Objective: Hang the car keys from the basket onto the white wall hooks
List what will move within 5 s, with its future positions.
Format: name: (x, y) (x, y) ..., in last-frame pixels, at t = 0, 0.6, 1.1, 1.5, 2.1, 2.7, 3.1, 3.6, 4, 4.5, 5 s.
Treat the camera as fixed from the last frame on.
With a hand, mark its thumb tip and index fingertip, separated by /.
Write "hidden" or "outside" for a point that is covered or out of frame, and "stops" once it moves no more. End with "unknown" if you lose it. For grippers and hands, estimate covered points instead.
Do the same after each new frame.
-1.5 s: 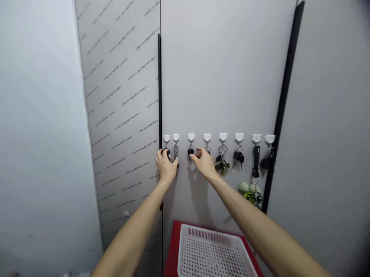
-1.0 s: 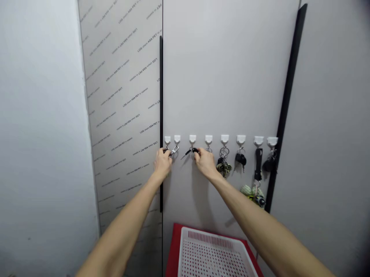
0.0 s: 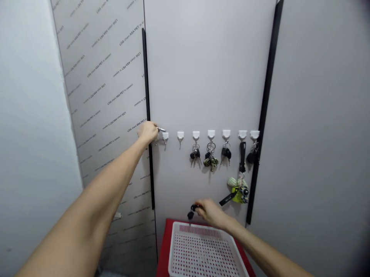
black key with metal clip: (160, 129) (192, 243) (183, 251) stops
pair of black keys: (192, 212) outside stops
black keys on silver ring: (195, 155) (195, 155) (195, 155) (202, 152) (197, 142) (200, 190) (194, 246) stops
brass key bunch: (211, 159) (211, 159) (209, 159) (213, 144) (211, 249) (215, 253) stops
large black-headed keys: (226, 153) (226, 153) (226, 153) (226, 153) (226, 153) (228, 154) (231, 138) (213, 259) stops
green charm keychain with black strap: (239, 186) (239, 186) (239, 186) (239, 186) (239, 186) (239, 186) (239, 186) (239, 186) (245, 187) (268, 171) (260, 162)
left hand: (155, 132)/(158, 131) (186, 241)/(194, 244) (199, 169)/(192, 160) (199, 151)/(199, 151) (197, 133)/(199, 134) (200, 176)/(201, 181) (193, 237)/(194, 242) (189, 253)/(193, 254) stops
right hand: (199, 210)/(194, 212) (212, 197)/(208, 191) (213, 154)/(212, 156) (215, 136)/(211, 138) (220, 243)/(217, 247) (231, 163)/(233, 156) (232, 143)/(232, 138) (220, 252)/(214, 241) (244, 159)/(252, 150) (263, 132)/(256, 130) (262, 127)/(255, 128)

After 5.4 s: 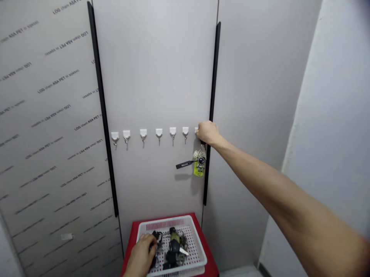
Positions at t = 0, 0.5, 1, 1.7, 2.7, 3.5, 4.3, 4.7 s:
green charm keychain with black strap: (199, 159) (210, 164) (197, 160) (196, 165) (205, 168) (206, 150) (171, 242) (171, 243)
dark black car keys: hidden hidden hidden hidden (212, 147) (213, 157) (181, 240) hidden
left hand: (154, 245)/(157, 248) (153, 246)/(156, 249) (153, 246)/(156, 248) (152, 245)/(155, 247) (209, 148)/(210, 151) (194, 126)/(195, 132) (173, 231)/(175, 234) unknown
right hand: (200, 132)/(200, 132) (204, 135)/(204, 135) (199, 132)/(201, 136) (202, 135)/(204, 141) (210, 135)/(209, 142) (213, 149)/(210, 154) (184, 240)/(177, 247) (185, 222)/(181, 227)

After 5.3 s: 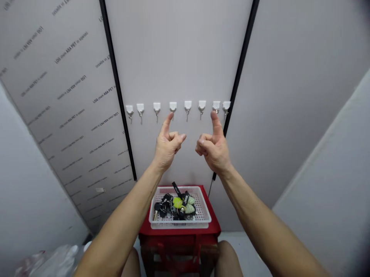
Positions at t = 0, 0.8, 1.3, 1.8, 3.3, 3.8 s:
green charm keychain with black strap: (183, 202) (183, 202) (183, 202) (183, 202) (183, 194) (200, 173)
left hand: (185, 135)/(173, 115) (183, 137)/(168, 106) (167, 113)/(177, 137) (172, 116)/(184, 138) (178, 198)/(177, 191) (200, 169)/(200, 171)
right hand: (197, 140)/(206, 117) (195, 138)/(205, 110) (197, 109)/(195, 132) (197, 112)/(195, 135) (182, 178)/(183, 181) (202, 138)/(202, 139)

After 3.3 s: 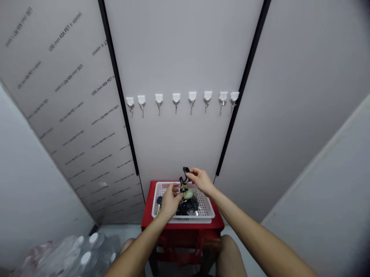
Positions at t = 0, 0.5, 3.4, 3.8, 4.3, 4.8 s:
green charm keychain with black strap: (187, 190) (206, 169) (223, 148) stops
dark black car keys: hidden hidden (181, 185) (188, 176) (218, 119) (221, 115)
left hand: (182, 194)/(180, 187) (205, 165)/(205, 167) (180, 176)/(179, 176) (191, 167)/(188, 168) (217, 127)/(220, 118) (220, 123)/(220, 113)
right hand: (186, 174)/(187, 176) (209, 132)/(208, 133) (202, 178)/(199, 174) (191, 169)/(189, 169) (226, 111)/(225, 110) (228, 105)/(225, 104)

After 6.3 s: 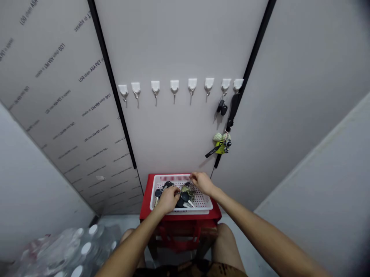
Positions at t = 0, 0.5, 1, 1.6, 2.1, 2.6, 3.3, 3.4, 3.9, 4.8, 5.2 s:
brass key bunch: (189, 188) (193, 167) (206, 109) (203, 115) stops
large black-headed keys: (185, 198) (185, 198) (185, 198) (185, 198) (177, 199) (181, 185) (188, 112) (188, 105) (189, 109) (191, 108) (191, 108)
left hand: (178, 195)/(181, 193) (185, 176)/(185, 165) (206, 118)/(205, 116) (189, 143)/(189, 138) (167, 195)/(171, 191) (177, 191)/(176, 180) (188, 120)/(188, 109) (189, 112)/(188, 101) (181, 125)/(180, 115) (161, 191)/(166, 188) (161, 191)/(166, 188)
right hand: (194, 180)/(190, 179) (197, 152)/(193, 151) (216, 91)/(211, 90) (210, 120)/(206, 114) (182, 197)/(175, 195) (181, 182)/(179, 183) (194, 98)/(193, 98) (195, 91)/(193, 91) (197, 98)/(192, 94) (172, 202)/(170, 198) (176, 201)/(172, 199)

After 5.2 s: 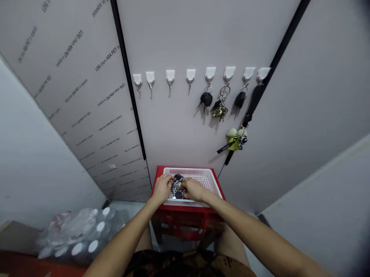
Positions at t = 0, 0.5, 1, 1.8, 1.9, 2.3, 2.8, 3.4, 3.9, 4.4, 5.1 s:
small black key bunch: (178, 178) (178, 178) (178, 178) (178, 178) (178, 178) (175, 178) (176, 184) (175, 149) (167, 89) (170, 99) (170, 99)
black keys on silver ring: (180, 191) (187, 173) (188, 99) (186, 101) stops
left hand: (170, 182)/(176, 180) (181, 174)/(183, 166) (191, 104)/(193, 100) (171, 164)/(172, 158) (169, 174)/(172, 168) (170, 178)/(175, 175) (170, 180)/(176, 177) (176, 153)/(178, 152) (168, 96)/(170, 98) (166, 127)/(166, 124) (178, 191)/(182, 186)
right hand: (185, 194)/(181, 191) (188, 167)/(185, 166) (195, 89)/(191, 88) (187, 164)/(182, 162) (185, 176)/(180, 175) (179, 177)/(179, 178) (182, 178)/(177, 176) (179, 142)/(175, 140) (172, 80)/(169, 80) (179, 112)/(173, 109) (188, 194)/(185, 194)

